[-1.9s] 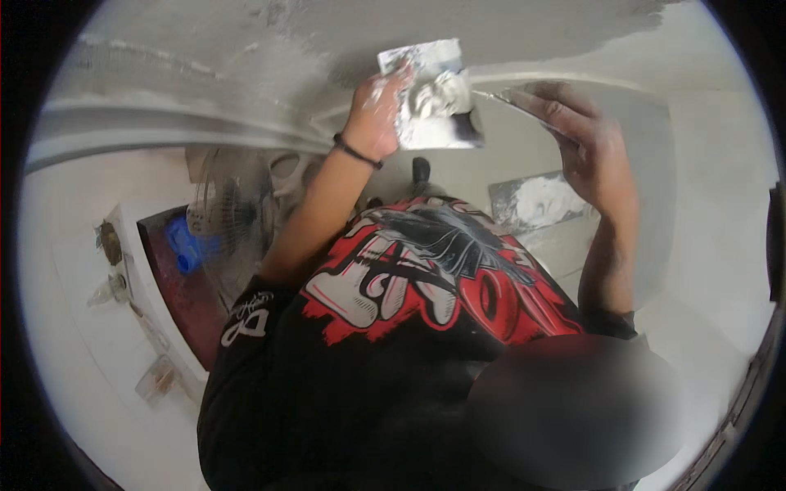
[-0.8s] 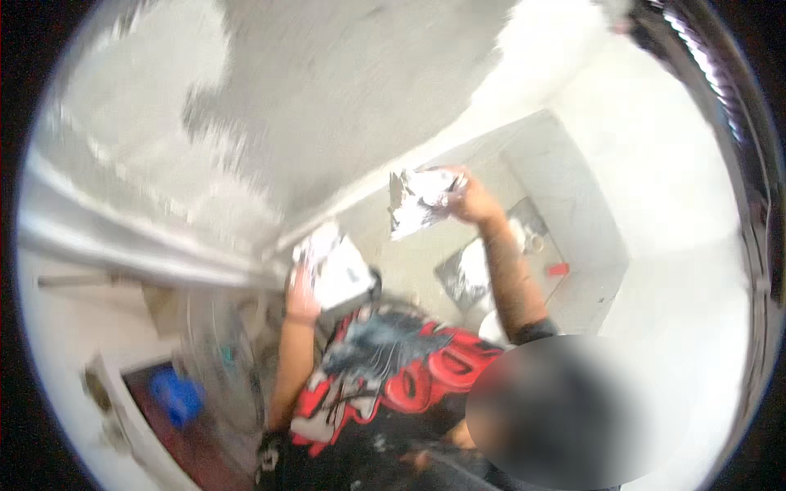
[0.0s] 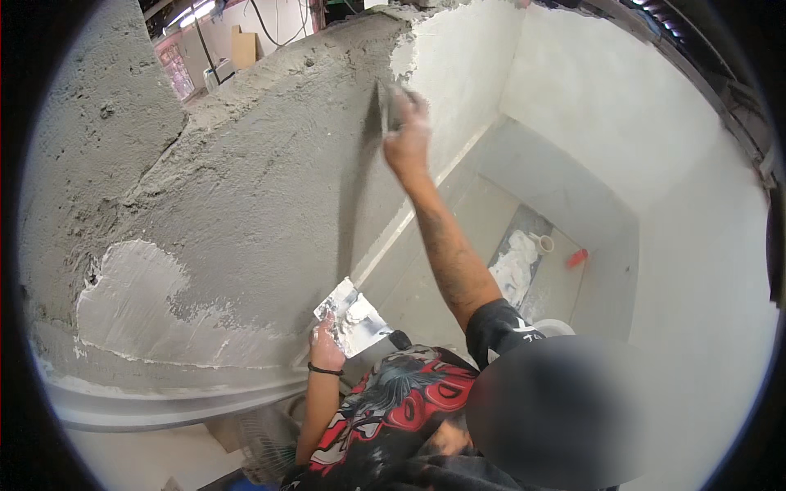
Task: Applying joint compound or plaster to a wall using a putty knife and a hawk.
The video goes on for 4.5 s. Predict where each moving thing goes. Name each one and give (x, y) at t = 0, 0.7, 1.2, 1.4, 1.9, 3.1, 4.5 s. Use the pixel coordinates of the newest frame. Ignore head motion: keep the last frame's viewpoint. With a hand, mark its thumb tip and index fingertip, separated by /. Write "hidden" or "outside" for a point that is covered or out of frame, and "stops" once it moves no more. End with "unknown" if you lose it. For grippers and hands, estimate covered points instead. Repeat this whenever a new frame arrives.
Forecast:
flat metal putty blade: (387, 109) (427, 44) (436, 67) (461, 59) (449, 91) (382, 113) (385, 315)
left hand: (335, 310)/(343, 302) (342, 303)/(352, 297) (340, 307)/(349, 300) (335, 310)/(345, 304) (335, 308)/(343, 298) (333, 312)/(341, 302) (327, 331)/(322, 316)
right hand: (411, 112)/(418, 84) (430, 57)/(430, 30) (447, 81)/(450, 50) (460, 73)/(464, 48) (447, 105)/(453, 81) (400, 123)/(398, 91) (403, 320)/(370, 317)

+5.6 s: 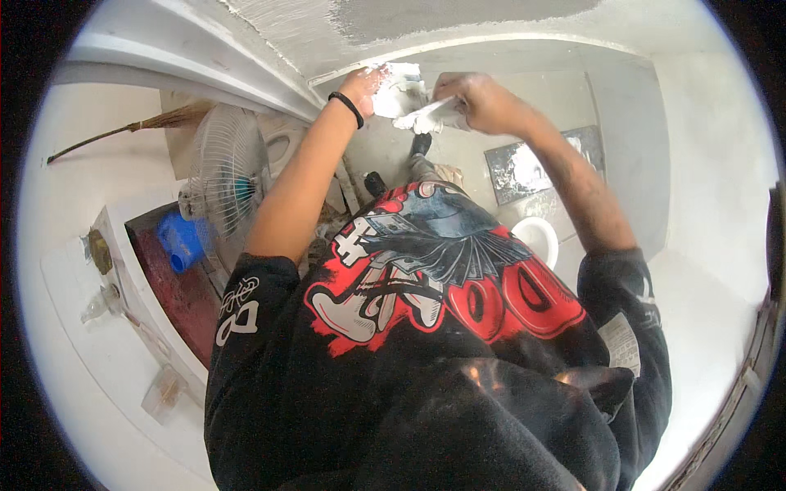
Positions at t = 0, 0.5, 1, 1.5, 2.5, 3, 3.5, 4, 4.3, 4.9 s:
wide flat metal plaster scraper: (398, 90) (396, 107) (394, 129) (376, 124) (390, 129) (392, 132) (387, 132) (388, 128) (384, 135) (392, 130)
flat metal putty blade: (434, 115) (575, 46) (644, 35) (587, 10) (617, 5) outside (629, 12) (612, 13) (622, 25) (661, 42)
left hand: (389, 67)/(400, 70) (382, 95)/(400, 92) (379, 109)/(397, 113) (358, 106)/(375, 112) (371, 111)/(386, 112) (375, 113)/(392, 113) (371, 113)/(390, 111) (367, 118)/(383, 107) (365, 115)/(382, 112) (372, 114)/(388, 109)
right hand: (464, 105)/(439, 100) (578, 61)/(578, 51) (635, 40)/(649, 33) (569, 24)/(599, 8) (610, 19)/(627, 9) (601, 2)/outside (629, 19)/(639, 14) (618, 30)/(636, 21) (622, 33)/(632, 26) (643, 42)/(668, 37)

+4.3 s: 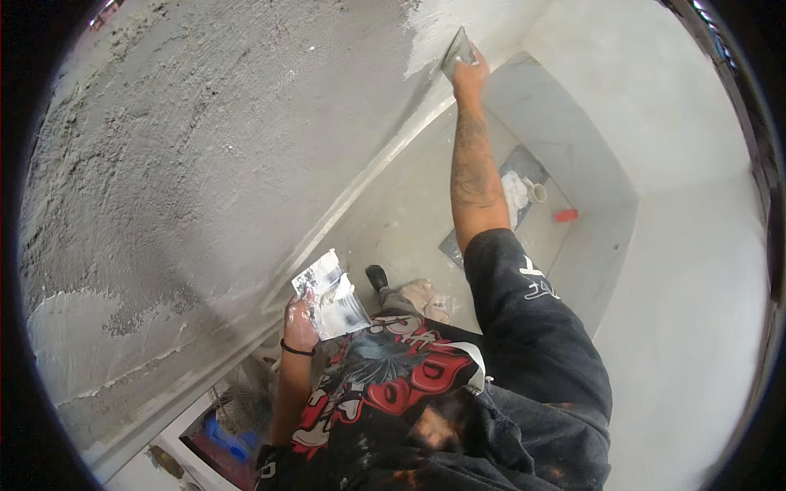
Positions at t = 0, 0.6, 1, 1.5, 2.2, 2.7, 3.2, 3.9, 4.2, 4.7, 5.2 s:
wide flat metal plaster scraper: (330, 296) (332, 291) (330, 291) (333, 293) (330, 291) (338, 304) (333, 301) (337, 304) (317, 304) (316, 329) (321, 328)
flat metal putty blade: (458, 54) (484, 48) (407, 82) (453, 37) (457, 53) (400, 285) (369, 298) (374, 296) (357, 311) (394, 308) (359, 278)
left hand: (309, 291)/(321, 279) (312, 289)/(322, 277) (307, 287)/(320, 275) (313, 292)/(323, 276) (308, 293)/(316, 278) (321, 307)/(319, 290) (318, 304)/(317, 286) (331, 288)/(340, 282) (310, 284)/(318, 284) (301, 320)/(313, 308) (305, 310)/(319, 293)
right hand: (462, 63)/(467, 46) (470, 65)/(486, 35) (420, 102)/(429, 60) (445, 56)/(456, 28) (470, 72)/(482, 42) (412, 303)/(413, 267) (400, 308)/(357, 306) (394, 300)/(382, 284) (369, 324)/(353, 304) (404, 313)/(408, 267) (409, 287)/(400, 266)

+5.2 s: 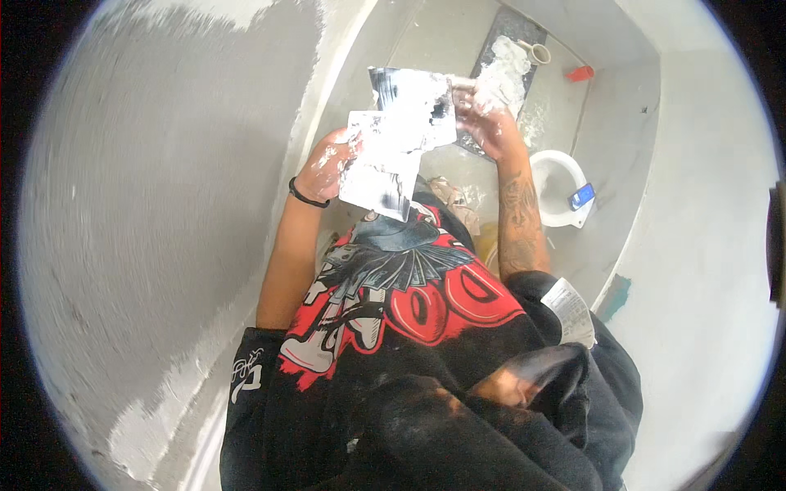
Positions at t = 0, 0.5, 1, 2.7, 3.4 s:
wide flat metal plaster scraper: (381, 164) (394, 169) (375, 136) hidden hidden
flat metal putty blade: (415, 102) (429, 96) (408, 124) outside (399, 13)
left hand: (359, 146)/(373, 128) (370, 144)/(383, 129) (363, 112)/(370, 109) unknown
right hand: (473, 102)/(459, 84) (446, 98)/(436, 91) (436, 125)/(412, 115) outside (411, 26)/outside

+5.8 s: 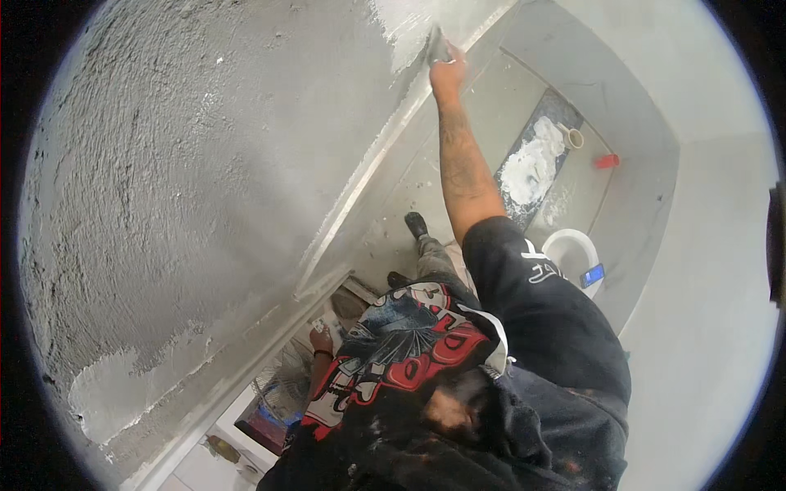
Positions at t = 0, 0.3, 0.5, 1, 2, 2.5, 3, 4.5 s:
wide flat metal plaster scraper: (327, 327) (326, 334) (329, 321) (344, 299) (314, 201) (353, 190) (353, 216) (315, 264)
flat metal putty blade: (438, 48) (376, 104) (440, 68) (373, 114) (390, 169) (375, 191) (433, 159) (389, 73)
left hand: (328, 323)/(326, 326) (317, 346)/(311, 347) (327, 320)/(324, 322) (334, 299)/(329, 294) (296, 206)/(295, 199) (340, 175)/(346, 178) (352, 198)/(344, 203) (314, 280)/(304, 273)
right hand: (440, 63)/(443, 42) (397, 123)/(395, 97) (431, 84)/(438, 58) (387, 135)/(385, 107) (416, 188)/(387, 185) (411, 197)/(368, 189) (446, 166)/(436, 156) (386, 92)/(387, 63)

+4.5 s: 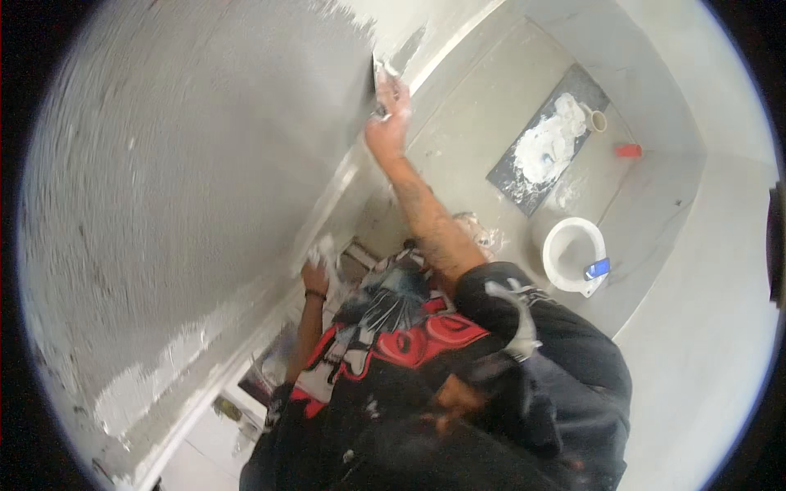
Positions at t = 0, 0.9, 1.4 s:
wide flat metal plaster scraper: (323, 252) (358, 208) (356, 199)
flat metal putty blade: (381, 86) (476, 287) (445, 287)
left hand: (322, 267)/(313, 260) (346, 201)/(349, 197) (334, 194)/(334, 187)
right hand: (379, 107)/(378, 75) (484, 300)/(490, 286) (447, 293)/(454, 287)

